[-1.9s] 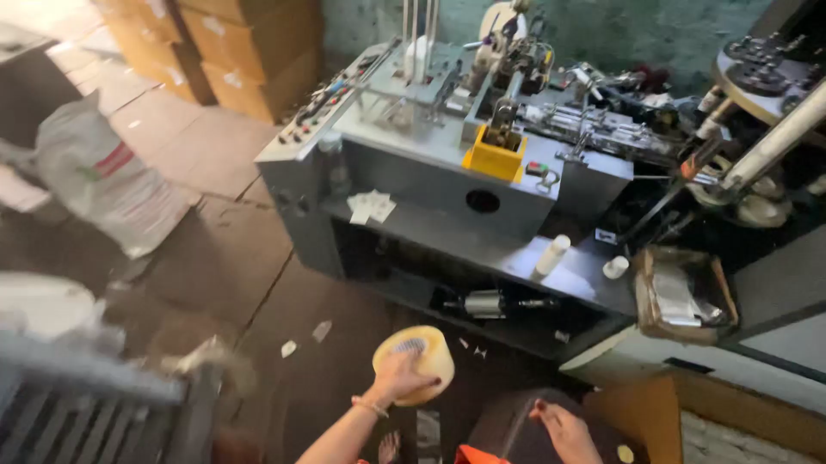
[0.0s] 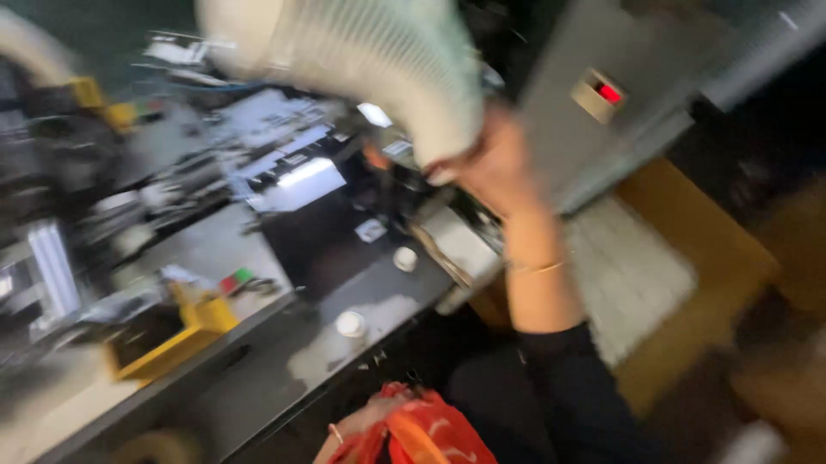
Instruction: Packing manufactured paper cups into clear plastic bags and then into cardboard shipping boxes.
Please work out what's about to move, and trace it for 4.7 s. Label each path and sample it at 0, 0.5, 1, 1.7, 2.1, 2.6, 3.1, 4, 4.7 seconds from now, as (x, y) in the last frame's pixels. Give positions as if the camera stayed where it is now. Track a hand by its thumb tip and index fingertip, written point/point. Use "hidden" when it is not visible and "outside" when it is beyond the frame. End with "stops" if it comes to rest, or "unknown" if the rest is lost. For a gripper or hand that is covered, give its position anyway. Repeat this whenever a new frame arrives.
stack of white paper cups: (368, 58) (363, 288) (373, 230) (421, 339) (398, 325) (391, 327) (376, 326) (411, 298) (388, 321)
stack of white paper cups: hidden hidden hidden hidden hidden hidden hidden (364, 364) (359, 346)
stack of white paper cups: (348, 327) (348, 327) (348, 327) (348, 327) (348, 327) (354, 344) (347, 359) stops
right hand: (430, 145)/(445, 111) (417, 308)/(419, 274) (412, 253)/(401, 227) (452, 310)/(436, 297) (411, 356)/(389, 341) (396, 344)/(385, 328) (381, 346)/(372, 329) (393, 329)/(388, 313) (394, 343)/(389, 322)

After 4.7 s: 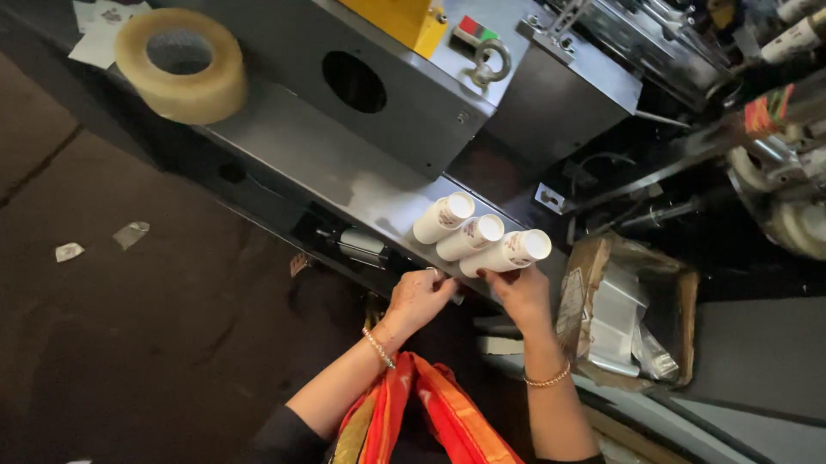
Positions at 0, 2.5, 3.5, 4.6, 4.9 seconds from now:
stack of white paper cups: (506, 253) (532, 218) stops
stack of white paper cups: hidden outside (544, 242) (537, 215) (535, 213)
left hand: (454, 281)/(444, 286) (503, 217)/(524, 139) (476, 276)/(467, 241) (441, 256)/(464, 239) (446, 257)/(467, 237)
right hand: (485, 272)/(503, 255) outside (558, 276)/(574, 224) (485, 236)/(502, 206) (481, 227)/(502, 200)

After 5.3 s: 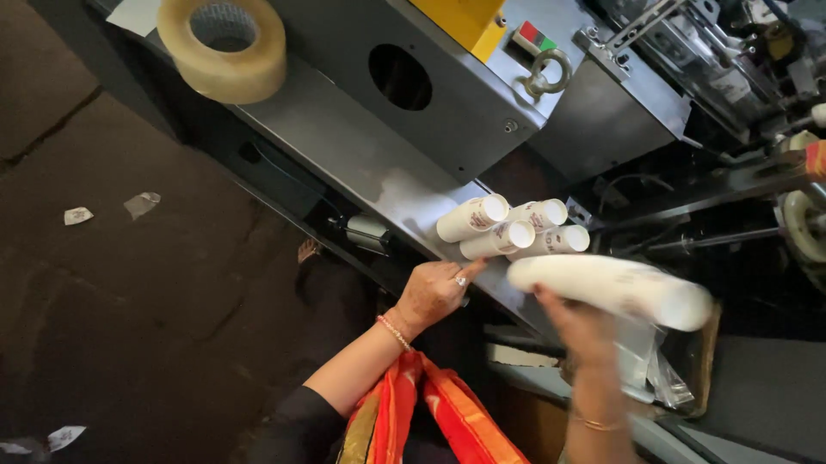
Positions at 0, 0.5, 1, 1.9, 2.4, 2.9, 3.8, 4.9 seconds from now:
stack of white paper cups: (609, 286) (546, 269) (549, 264) (540, 285) (542, 289) (547, 289) (548, 288) (574, 348)
short stack of a few paper cups: hidden hidden hidden hidden hidden hidden (578, 248) (604, 265)
left hand: (463, 278)/(485, 257) (478, 283)/(497, 265) (491, 284)/(517, 270) (474, 306)/(492, 291) (496, 310)/(512, 298) (517, 313)/(539, 301) (502, 308)/(509, 299) (539, 364)/(522, 330)
right hand: (537, 288)/(548, 271) (511, 284)/(519, 269) (534, 277)/(549, 259) (524, 300)/(548, 284) (559, 310)/(576, 280) (558, 300)/(575, 273) (578, 254)/(597, 231) (573, 356)/(575, 316)

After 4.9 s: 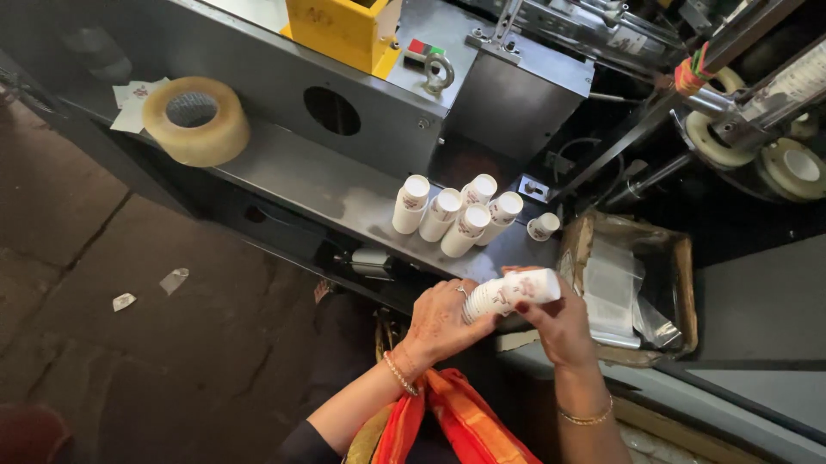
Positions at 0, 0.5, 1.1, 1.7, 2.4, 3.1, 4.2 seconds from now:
stack of white paper cups: (511, 294) (508, 292) (519, 290) (529, 293) (537, 292) (568, 289) (494, 248)
left hand: (495, 320)/(478, 295) (489, 319)/(476, 281) (492, 319)/(484, 272) (495, 323)/(486, 275) (496, 323)/(490, 273) (496, 309)/(498, 269) (480, 395)/(480, 390)
right hand: (519, 304)/(520, 272) (518, 305)/(518, 277) (525, 308)/(531, 269) (516, 313)/(526, 274) (523, 315)/(531, 272) (560, 305)/(572, 264) (589, 281)/(588, 273)

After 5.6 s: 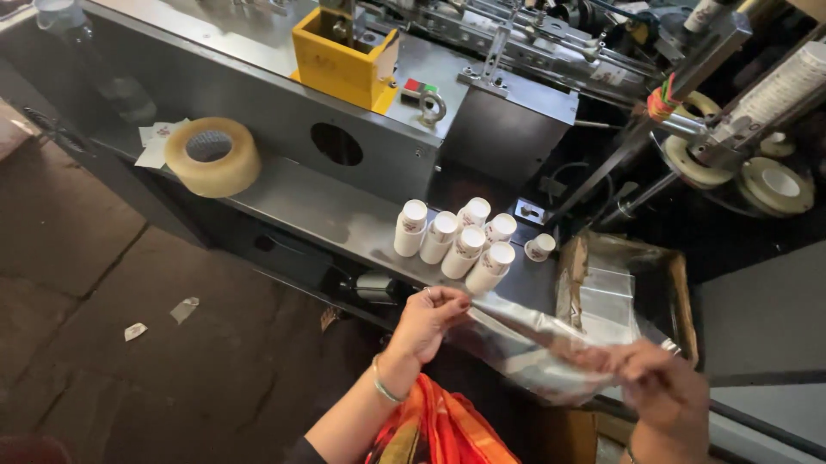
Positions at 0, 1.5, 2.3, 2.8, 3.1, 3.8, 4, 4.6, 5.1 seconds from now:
stack of white paper cups: (490, 267) (487, 300) (492, 400) hidden hidden hidden hidden hidden hidden
clear plastic bag: (542, 348) (516, 286) (495, 398) hidden hidden hidden hidden hidden hidden
clear plastic bag: hidden hidden hidden hidden (593, 296) (491, 335) (474, 352) (506, 391) (508, 382)
left hand: (466, 303)/(466, 301) (460, 304)/(460, 301) (521, 373)/(523, 360) (510, 331)/(508, 333) (512, 317)/(515, 312) (448, 299)/(451, 299) (438, 294)/(430, 306) (464, 348)/(483, 340) (474, 338)/(479, 344)
right hand: (634, 378)/(624, 374) (493, 294)/(492, 285) (519, 393)/(538, 384) (594, 297)/(592, 291) (560, 324)/(560, 323) (550, 372)/(547, 367) (520, 323)/(513, 312) (512, 282)/(514, 267) (510, 336)/(502, 345)

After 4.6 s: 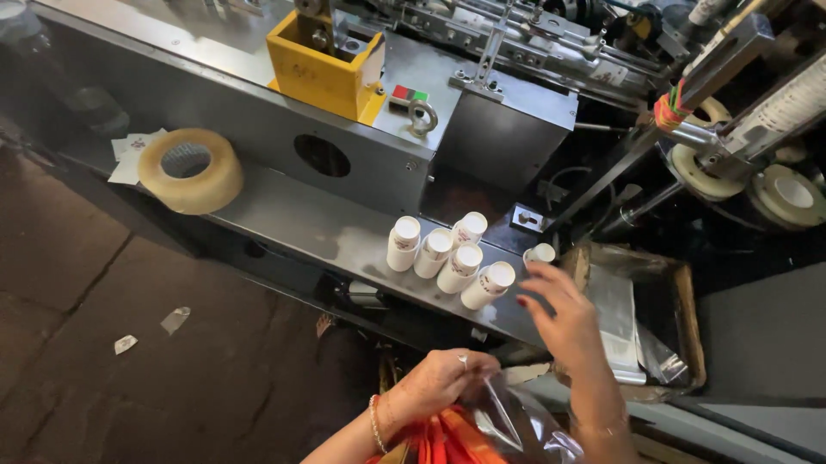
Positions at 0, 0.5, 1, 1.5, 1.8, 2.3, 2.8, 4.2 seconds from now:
stack of white paper cups: (488, 285) (488, 285) (488, 285) (481, 365) (506, 420) (588, 443) hidden hidden
clear plastic bag: (516, 420) (518, 410) (534, 350) (479, 376) (497, 410) (575, 441) hidden hidden
left hand: (471, 373)/(491, 364) (481, 363)/(487, 369) (484, 323)/(490, 319) (464, 325)/(464, 322) (487, 321)/(493, 316) (525, 389)/(531, 379) (496, 358)/(498, 359) (497, 360)/(495, 356)
right hand: (521, 303)/(523, 287) (519, 358)/(511, 368) (525, 300)/(524, 303) (493, 314)/(495, 307) (501, 355)/(492, 348) (574, 444)/(588, 433) (593, 309)/(588, 298) (540, 398)/(534, 402)

